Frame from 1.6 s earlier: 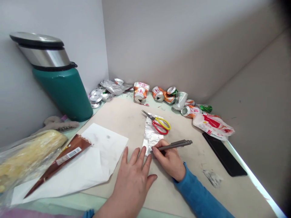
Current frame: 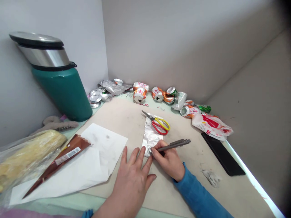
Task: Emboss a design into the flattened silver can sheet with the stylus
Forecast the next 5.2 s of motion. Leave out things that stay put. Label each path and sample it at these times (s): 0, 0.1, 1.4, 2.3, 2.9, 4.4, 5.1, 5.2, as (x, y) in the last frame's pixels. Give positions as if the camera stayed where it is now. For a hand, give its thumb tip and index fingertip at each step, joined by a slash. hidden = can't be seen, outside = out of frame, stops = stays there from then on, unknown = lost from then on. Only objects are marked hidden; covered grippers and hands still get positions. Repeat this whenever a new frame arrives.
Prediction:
dark gray stylus pen: (171, 146) (172, 146) (173, 147) (173, 146) (176, 142) (172, 145) stops
right hand: (153, 148)/(155, 153) (153, 148)/(155, 153) (153, 148)/(155, 153) (154, 149)/(156, 154) (157, 142)/(159, 147) (153, 145)/(154, 149) stops

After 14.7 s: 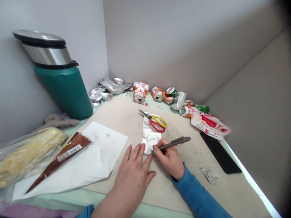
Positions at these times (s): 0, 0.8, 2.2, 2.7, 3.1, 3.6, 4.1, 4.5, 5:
right hand: (154, 146)/(157, 152) (154, 146)/(157, 151) (155, 141)/(156, 146) stops

